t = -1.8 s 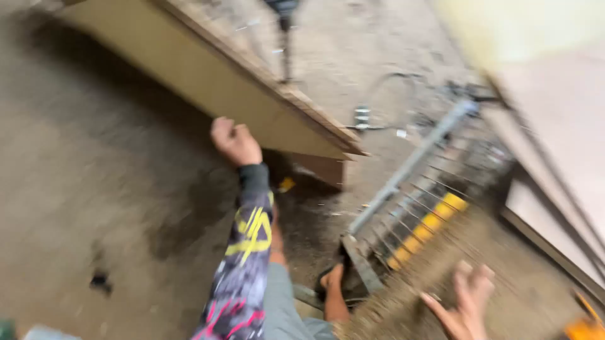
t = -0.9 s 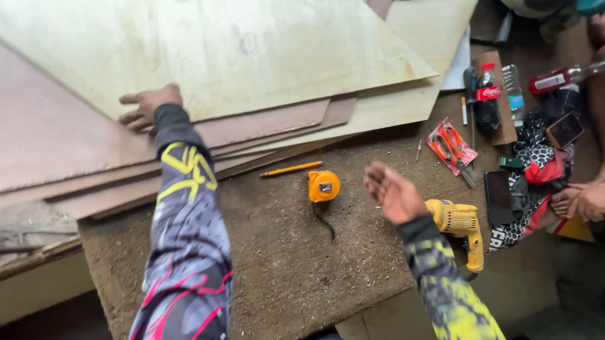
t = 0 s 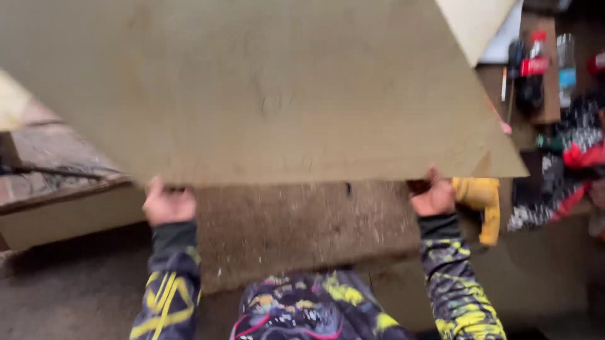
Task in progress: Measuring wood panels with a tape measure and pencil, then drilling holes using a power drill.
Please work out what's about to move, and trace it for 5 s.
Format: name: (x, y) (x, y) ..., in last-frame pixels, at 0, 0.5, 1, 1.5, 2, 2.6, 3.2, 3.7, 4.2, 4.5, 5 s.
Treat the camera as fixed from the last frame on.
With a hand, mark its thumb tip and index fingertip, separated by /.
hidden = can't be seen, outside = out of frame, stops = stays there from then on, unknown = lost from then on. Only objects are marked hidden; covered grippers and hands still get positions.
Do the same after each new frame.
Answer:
pale angled plywood panel: (255, 85) (218, 231) (233, 227) (226, 231) stops
orange tape measure: (344, 150) (344, 150) (344, 150) (344, 151) (307, 213) (350, 226) (341, 214) (341, 208) (338, 212) (344, 212) (344, 212)
yellow pencil: (318, 132) (318, 132) (318, 132) (318, 132) (336, 144) (400, 213) (424, 231) (456, 242) (431, 244) (428, 242) (466, 265)
left hand: (156, 174)/(165, 171) (136, 318)/(153, 313) (234, 243)/(225, 231) (368, 153)/(322, 131) (298, 200)/(315, 179) (384, 232)/(374, 221) (380, 213)/(352, 206) (378, 209)/(349, 200) stops
right hand: (428, 163)/(426, 159) (353, 257)/(357, 257) (381, 248)/(380, 250) (356, 126)/(353, 125) (342, 160)/(345, 155) (398, 225)/(395, 226) (421, 238)/(423, 243) (445, 239)/(434, 236) (414, 246)/(421, 242) (412, 247)/(422, 240) (449, 235)/(441, 240)

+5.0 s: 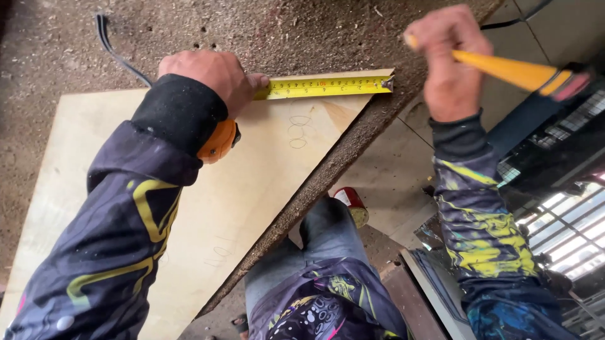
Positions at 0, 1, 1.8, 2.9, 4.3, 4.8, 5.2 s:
orange tape measure: (218, 140) (222, 148) (226, 146) (216, 144) (221, 140) (203, 146) outside
yellow pencil: (496, 66) (414, 56) (424, 46) (424, 42) (400, 81) (457, 59) (296, 114)
left hand: (273, 76)/(221, 102) (263, 77)/(222, 113) (262, 70)/(226, 96) (265, 70)/(217, 95) (266, 70)/(224, 78) (269, 90)/(234, 100) (43, 121)/(35, 132)
right hand: (428, 22)/(419, 46) (385, 76)/(399, 55) (391, 72)/(416, 31) (386, 55)/(400, 52) (339, 75)/(347, 75) (399, 59)/(400, 51) (253, 84)/(248, 42)

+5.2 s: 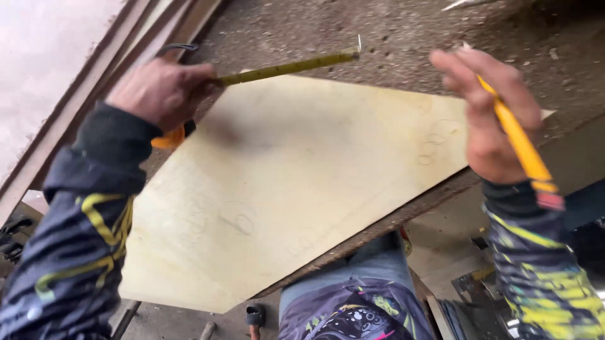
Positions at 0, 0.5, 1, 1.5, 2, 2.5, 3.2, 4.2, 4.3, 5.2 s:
orange tape measure: (171, 134) (159, 127) (173, 128) (177, 126) (193, 127) (193, 126) (179, 121) (182, 124) (175, 128) (322, 259)
yellow pencil: (513, 130) (346, 94) (336, 98) (368, 111) (374, 104) (376, 104) (384, 76) (387, 79) (420, 56) (343, 14)
left hand: (216, 84)/(203, 92) (223, 81)/(204, 85) (243, 82)/(190, 96) (235, 71)/(197, 91) (253, 71)/(213, 79) (252, 68)/(211, 78) (245, 71)/(202, 74) (251, 74)/(209, 72) (244, 83)/(197, 78) (293, 194)/(308, 210)
right hand: (476, 94)/(464, 55) (315, 75)/(324, 79) (316, 83)/(318, 80) (349, 92)/(354, 92) (355, 86)/(361, 88) (356, 87)/(362, 90) (318, 70)/(326, 74) (322, 66)/(329, 68) (369, 40)/(377, 47) (301, 59)/(304, 59)

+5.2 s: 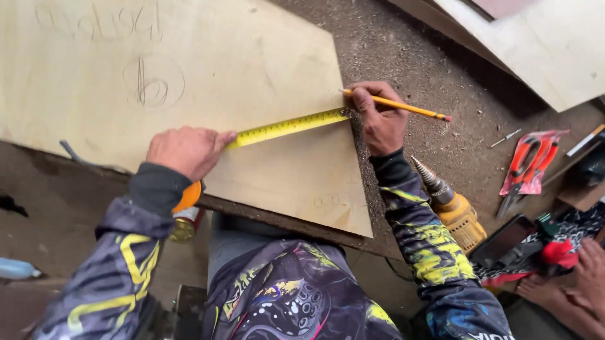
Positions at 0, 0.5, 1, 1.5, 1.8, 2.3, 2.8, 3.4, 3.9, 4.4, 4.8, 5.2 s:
orange tape measure: (187, 195) (190, 191) (186, 190) (185, 191) (186, 191) (197, 214) (220, 243) (241, 273) (241, 271) (241, 270) (240, 269) (275, 254)
yellow pencil: (397, 105) (397, 101) (396, 89) (393, 91) (391, 93) (417, 122) (460, 143) (410, 199) (405, 203) (406, 202) (407, 197) (411, 129)
left hand: (232, 131)/(214, 150) (235, 128)/(217, 153) (234, 130)/(212, 158) (234, 132)/(211, 165) (234, 132)/(212, 164) (239, 157)/(223, 180) (264, 187)/(250, 209) (280, 226)/(269, 237) (278, 223)/(267, 238) (278, 224)/(267, 237) (279, 224)/(268, 236) (292, 212)/(295, 200)
right hand: (357, 86)/(354, 87) (357, 88)/(355, 89) (350, 95)/(358, 93) (344, 100)/(352, 98) (346, 100)/(352, 96) (388, 106)/(383, 113) (439, 122)/(428, 125) (373, 196)/(374, 188) (369, 198)/(372, 195) (369, 195)/(373, 194) (370, 196)/(373, 193) (405, 140)/(413, 137)

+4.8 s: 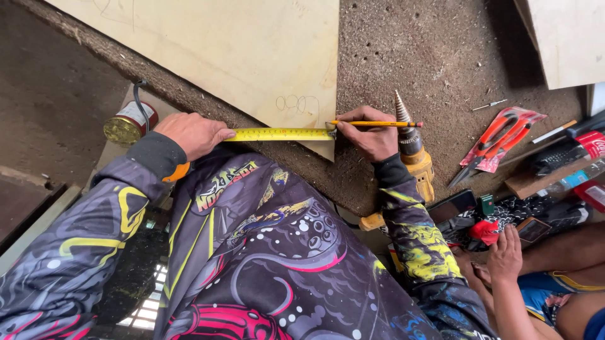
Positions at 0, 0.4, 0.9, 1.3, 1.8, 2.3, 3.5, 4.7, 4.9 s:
orange tape measure: (177, 171) (217, 157) (408, 31) stops
yellow pencil: (376, 124) (402, 47) outside stops
yellow power drill: (417, 172) (417, 172) (414, 175) (408, 177) (416, 253) (368, 241) (352, 226) (343, 218) (342, 217)
left hand: (231, 129)/(216, 141) (245, 101)/(254, 95) outside (287, 99)/(286, 54) (315, 127)/(309, 54) (324, 125)/(311, 52) (300, 107)/(310, 53) (299, 103)/(305, 52) (298, 103)/(306, 51)
right hand: (338, 122)/(342, 120) (394, 67)/(403, 69) (424, 180)/(430, 176) (395, 199)/(393, 185) (388, 298)/(420, 268) (365, 306)/(402, 252) (357, 307)/(386, 224) (324, 269)/(373, 207) (348, 292)/(372, 211)

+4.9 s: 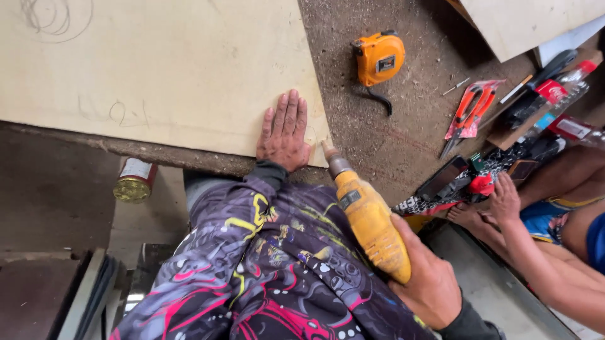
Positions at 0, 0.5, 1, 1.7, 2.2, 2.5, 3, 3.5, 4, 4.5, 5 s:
yellow power drill: (372, 225) (449, 255) (401, 167) (384, 118) (379, 112) (362, 122) (342, 134) (345, 110) (360, 95) (366, 86) (357, 85)
left hand: (304, 138)/(302, 99) (290, 95)/(288, 44) (289, 48)/outside (291, 34)/outside (288, 32)/outside (257, 25)/outside (254, 22)/outside (372, 121)/(409, 19) (386, 54)/outside (413, 35)/outside (355, 44)/(400, 7)
right hand: (396, 283)/(397, 217) (451, 326)/(484, 272) (434, 264)/(460, 161) (420, 210)/(444, 101) (426, 209)/(436, 87) (416, 208)/(408, 96) (389, 228)/(383, 119) (376, 223)/(394, 142) (384, 228)/(406, 136) (377, 206)/(408, 131) (406, 192)/(395, 103)

